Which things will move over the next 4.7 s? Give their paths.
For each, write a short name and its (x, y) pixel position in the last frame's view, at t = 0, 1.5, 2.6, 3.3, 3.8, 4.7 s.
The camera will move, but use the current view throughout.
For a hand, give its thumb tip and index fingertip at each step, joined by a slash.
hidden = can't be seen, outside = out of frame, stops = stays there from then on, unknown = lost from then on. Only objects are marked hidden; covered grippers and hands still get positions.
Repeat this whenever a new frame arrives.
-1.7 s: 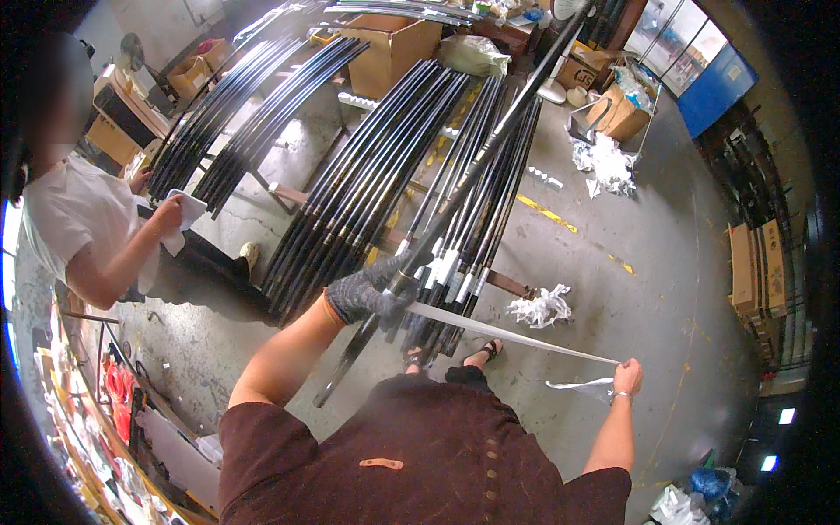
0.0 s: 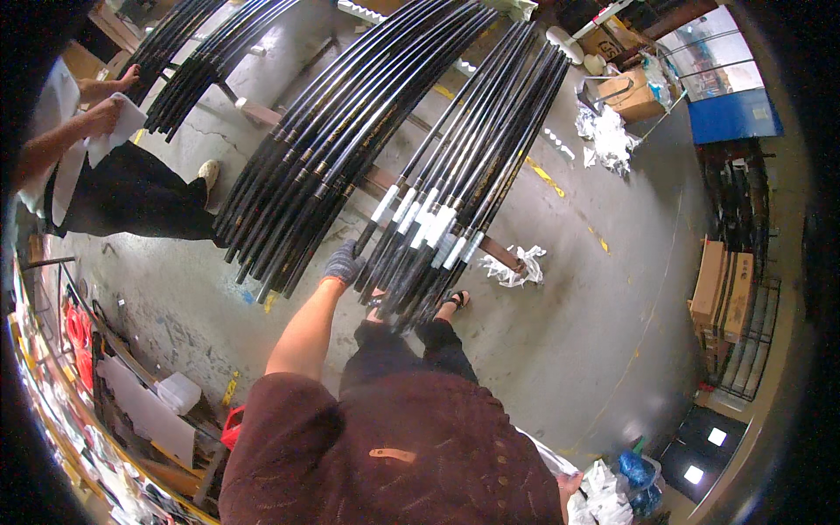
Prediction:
black fishing rod section: (409, 168) (560, 179) (579, 184) (580, 191) (581, 198) (592, 180)
bunch of white tape strips: (551, 457) hidden (509, 370) (494, 352) (496, 334) (525, 343)
left hand: (362, 259)/(353, 243) (539, 288)/(554, 266) (554, 294)/(561, 267) (529, 331)/(545, 280) (520, 350)/(539, 296) (538, 290)/(549, 241)
right hand: (580, 468)/(576, 468) (493, 352)/(492, 338) (523, 346)/(520, 342) (522, 305)/(528, 316) (541, 296)/(546, 302) (578, 338)/(585, 337)

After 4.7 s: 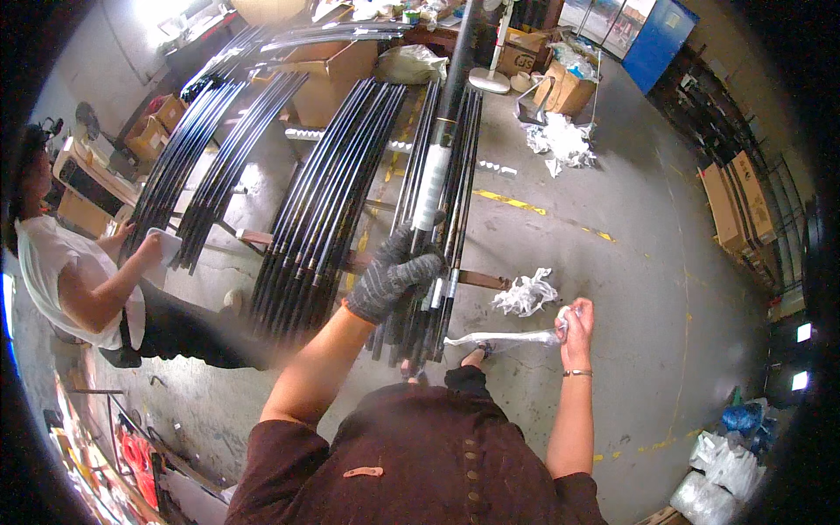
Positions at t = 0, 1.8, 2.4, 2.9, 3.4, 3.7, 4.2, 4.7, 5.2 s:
black fishing rod section: (434, 171) (376, 210) (369, 223) (326, 228) (325, 219) (325, 226) hidden hidden hidden
black fishing rod section: hidden hidden hidden (392, 224) (392, 224) (392, 224) (386, 238) (380, 204) (412, 176)
bunch of white tape strips: (518, 337) (453, 301) (554, 330) (578, 408) (589, 463) (585, 447) (578, 413) (519, 352) (438, 339)
left hand: (434, 261)/(437, 228) (354, 325)/(379, 283) (331, 338)/(349, 291) (316, 294)/(308, 273) (307, 286)/(304, 266) (314, 281)/(310, 270) (375, 336)/(372, 328) (376, 321)/(392, 297) (431, 300)/(447, 261)
right hand: (567, 310)/(572, 306) (502, 295)/(505, 299) (576, 350)/(585, 358) (610, 423)/(612, 424) (602, 454)/(604, 456) (615, 450)/(620, 445) (609, 404)/(610, 396) (525, 345)/(527, 335) (446, 327)/(451, 317)

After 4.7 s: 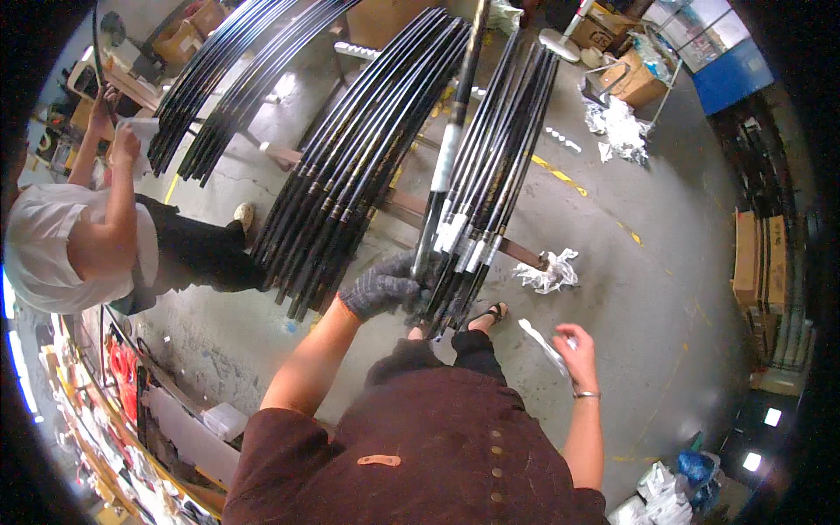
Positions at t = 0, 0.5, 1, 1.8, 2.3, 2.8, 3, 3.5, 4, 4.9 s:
black fishing rod section: (449, 151) (505, 134) (539, 156) (491, 153) (566, 144) (594, 169) (605, 185) (605, 184) (612, 180) (480, 176)
bunch of white tape strips: (546, 346) (485, 329) (504, 318) (545, 349) (574, 314) (529, 313) (515, 327) (527, 329) (511, 316) (578, 361)
left hand: (417, 291)/(436, 260) (497, 292)/(519, 245) (505, 312)/(524, 257) (482, 282)/(506, 227) (507, 252)/(517, 212) (513, 272)/(522, 218) (525, 276)/(535, 228) (552, 291)/(561, 237) (513, 299)/(543, 231) (401, 299)/(426, 241)
right hand: (555, 341)/(558, 331) (498, 319)/(504, 307) (519, 295)/(526, 299) (596, 340)/(597, 346) (583, 301)/(581, 300) (566, 278)/(578, 278) (542, 273)/(539, 264) (551, 286)/(556, 288) (533, 264)/(542, 272) (604, 343)/(610, 348)

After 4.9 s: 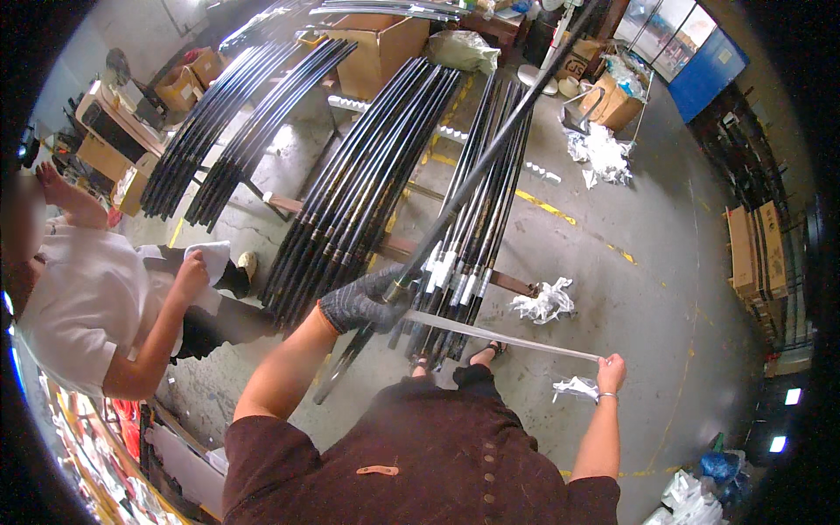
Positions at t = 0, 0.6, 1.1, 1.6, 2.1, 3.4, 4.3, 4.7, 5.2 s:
black fishing rod section: (453, 207) (388, 184) (396, 204) (464, 180) stops
black fishing rod section: hidden (438, 214) (438, 214) (425, 222) (426, 197) (596, 202) (549, 167) (588, 162) (588, 164)
bunch of white tape strips: (577, 381) (570, 441) (578, 457) (587, 475) (559, 435) (540, 350) (559, 387) (607, 362) (521, 278)
left hand: (399, 322)/(420, 273) (359, 279)/(360, 255) (375, 270)/(376, 260) (392, 324)/(387, 314) (412, 295)/(424, 284) (525, 334)/(542, 290) (499, 282)/(508, 237) (513, 258)/(521, 229) (496, 281)/(497, 237)
right hand: (601, 360)/(607, 364) (582, 463)/(583, 465) (592, 497)/(601, 492) (592, 467)/(596, 456) (581, 405)/(581, 403) (576, 329)/(578, 335) (608, 385)/(607, 388) (629, 330)/(631, 319) (523, 244)/(522, 237)

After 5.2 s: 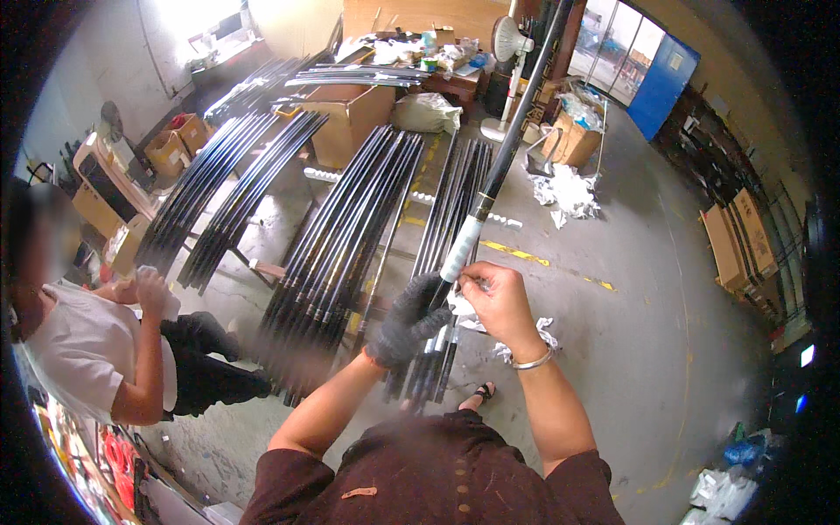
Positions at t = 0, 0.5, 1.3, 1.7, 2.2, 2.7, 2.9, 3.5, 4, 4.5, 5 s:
black fishing rod section: (395, 223) (395, 223) (395, 223) (395, 223) (395, 223) (360, 250) (344, 252) hidden hidden hidden hidden
black fishing rod section: (486, 203) (466, 221) (409, 247) (338, 251) (365, 266) hidden hidden hidden hidden hidden hidden
black fishing rod section: hidden hidden hidden hidden hidden hidden (412, 269) (411, 273) (394, 267) (394, 264) (394, 258)
black fishing rod section: hidden hidden hidden hidden hidden hidden hidden hidden (425, 272) (418, 236) (448, 224)
bunch of white tape strips: (465, 310) (441, 323) (534, 374) (546, 415) (558, 477) (555, 474) (554, 472) (550, 468) (548, 460) (533, 422) (575, 325)
left hand: (445, 316)/(441, 279) (419, 312)/(438, 258) (377, 328)/(396, 292) (332, 312)/(337, 279) (353, 342)/(345, 320) (372, 356)/(371, 345) (354, 354)/(354, 341) (391, 368)/(377, 352) (370, 348)/(364, 345) (398, 309)/(414, 308) (447, 300)/(464, 292)
right hand: (461, 281)/(462, 276) (448, 296)/(451, 294) (561, 381)/(564, 381) (571, 403)/(572, 407) (569, 471)/(573, 473) (577, 509)/(576, 518) (582, 490)/(578, 498) (584, 479)/(582, 480) (574, 467)/(579, 467) (552, 421)/(553, 412) (626, 309)/(633, 301)

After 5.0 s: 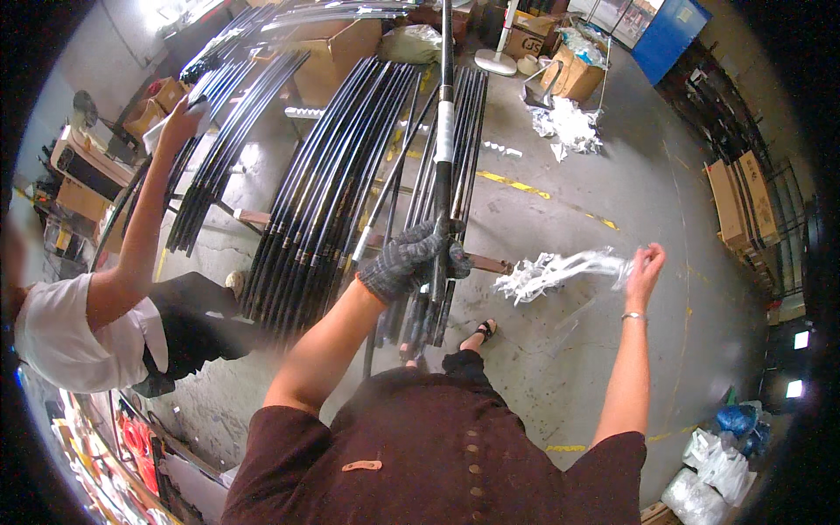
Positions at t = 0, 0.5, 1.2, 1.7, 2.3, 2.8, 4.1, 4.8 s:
black fishing rod section: (444, 151) (447, 144) (450, 147) (443, 144) (462, 153) (443, 160) (474, 164) (359, 204)
bunch of clear and white tape strips: hidden hidden hidden (460, 300) (465, 282) (480, 264) (461, 318) (499, 294)
left hand: (443, 236)/(463, 226) (458, 240)/(480, 224) (461, 262)/(483, 239) (459, 265)/(472, 233) (457, 275)/(463, 239) (437, 278)/(449, 239) (454, 275)/(457, 224) (334, 302)/(356, 251)
right hand: (638, 255)/(646, 247) (537, 272)/(536, 261) (474, 300)/(473, 297) (472, 294)/(473, 293) (466, 284)/(475, 286) (496, 262)/(505, 264) (451, 255)/(455, 252) (549, 293)/(554, 293)

